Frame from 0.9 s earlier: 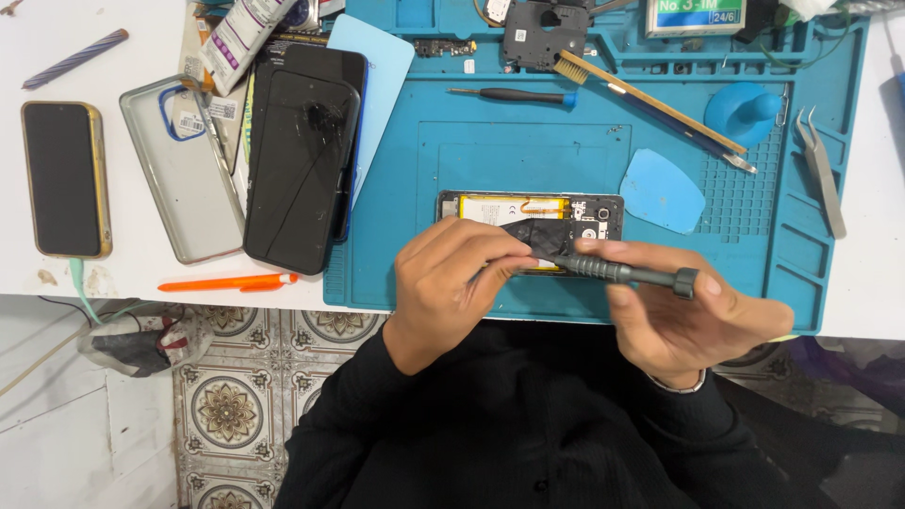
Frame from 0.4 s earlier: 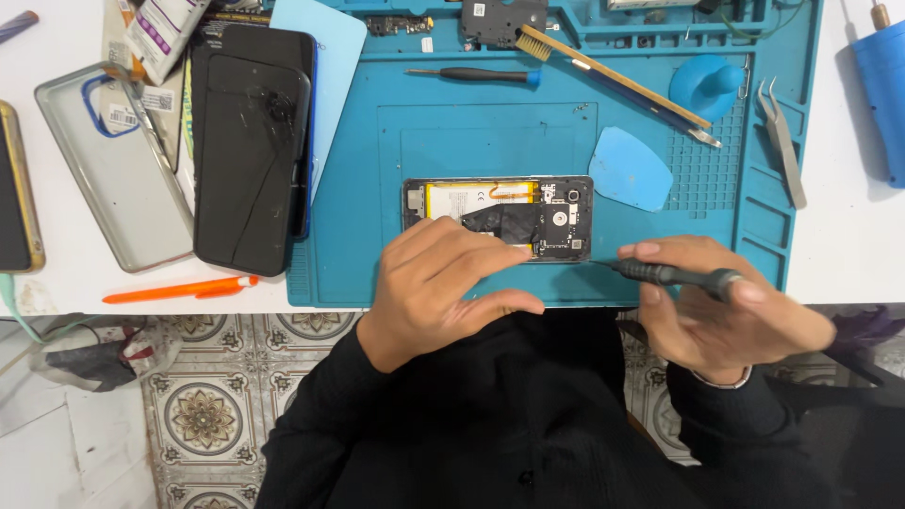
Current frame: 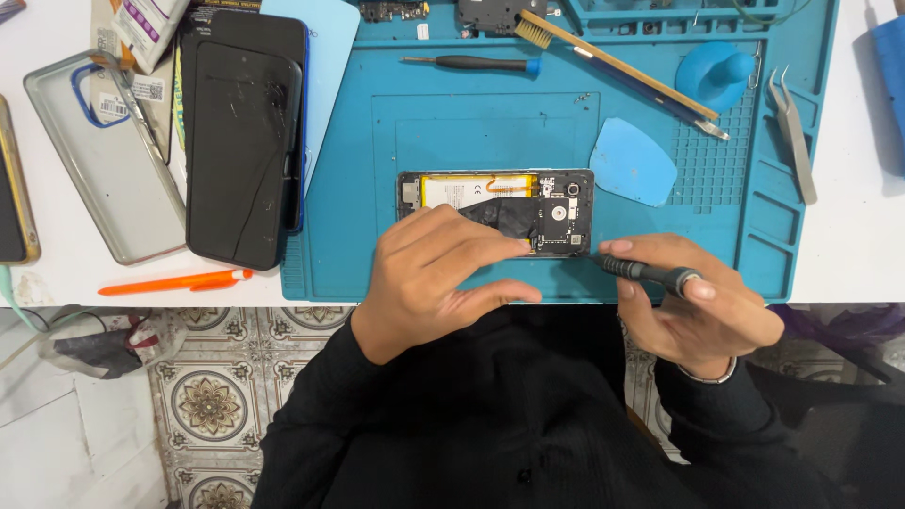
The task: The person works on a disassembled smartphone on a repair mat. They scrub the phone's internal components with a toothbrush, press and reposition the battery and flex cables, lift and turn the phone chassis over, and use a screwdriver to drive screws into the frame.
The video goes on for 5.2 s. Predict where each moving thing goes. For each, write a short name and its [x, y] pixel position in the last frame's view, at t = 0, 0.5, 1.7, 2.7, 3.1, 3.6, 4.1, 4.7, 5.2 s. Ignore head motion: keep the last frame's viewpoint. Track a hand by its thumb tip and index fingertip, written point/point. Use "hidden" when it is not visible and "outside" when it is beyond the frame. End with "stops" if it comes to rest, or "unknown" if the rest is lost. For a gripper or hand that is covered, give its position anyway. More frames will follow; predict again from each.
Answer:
dark grey precision screwdriver: [643, 271] [634, 275] [641, 267] [623, 282] [619, 282] [618, 286] [643, 281] [651, 282] [655, 272]
left hand: [540, 298]/[519, 248] [537, 286]/[520, 246] [547, 290]/[560, 251] [547, 291]/[561, 250] [546, 290]/[559, 251] [543, 296]/[552, 258] [399, 177]/[393, 152] [413, 196]/[406, 198] [522, 262]/[510, 265]
right hand: [623, 273]/[702, 273] [619, 274]/[687, 273] [624, 269]/[687, 257] [601, 293]/[658, 298] [600, 289]/[653, 300] [602, 287]/[654, 295] [618, 285]/[679, 292] [620, 279]/[689, 287] [623, 273]/[706, 263]

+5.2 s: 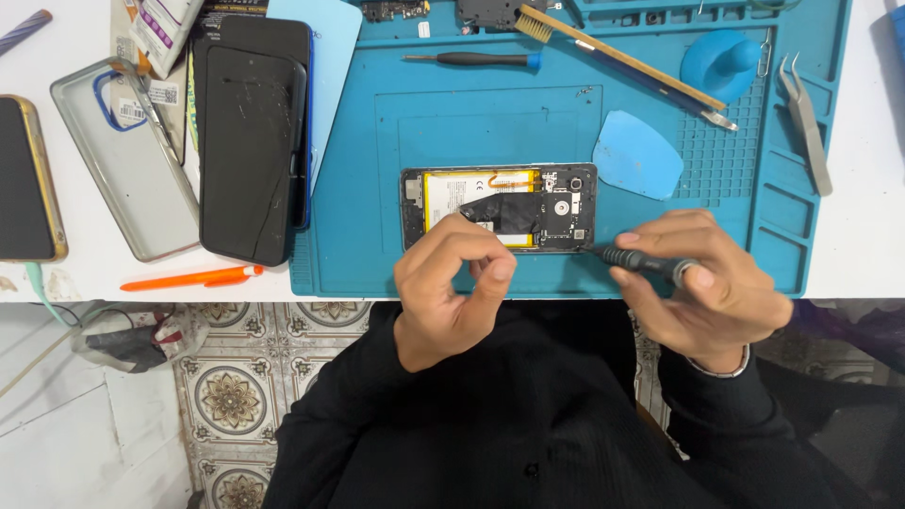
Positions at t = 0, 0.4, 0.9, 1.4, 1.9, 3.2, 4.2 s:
dark grey precision screwdriver: [645, 263] [777, 240] [649, 278] [584, 286] [587, 283] [568, 251] [559, 271]
left hand: [512, 254]/[501, 258] [504, 238]/[497, 241] [474, 242]/[473, 235] [464, 242]/[465, 238] [470, 240]/[467, 237] [458, 254]/[469, 202] [442, 259]/[462, 208]
right hand: [616, 265]/[690, 253] [751, 238]/[904, 252] [632, 284]/[762, 291] [572, 292]/[664, 284] [572, 294]/[659, 273] [563, 255]/[605, 233] [552, 287]/[576, 272]

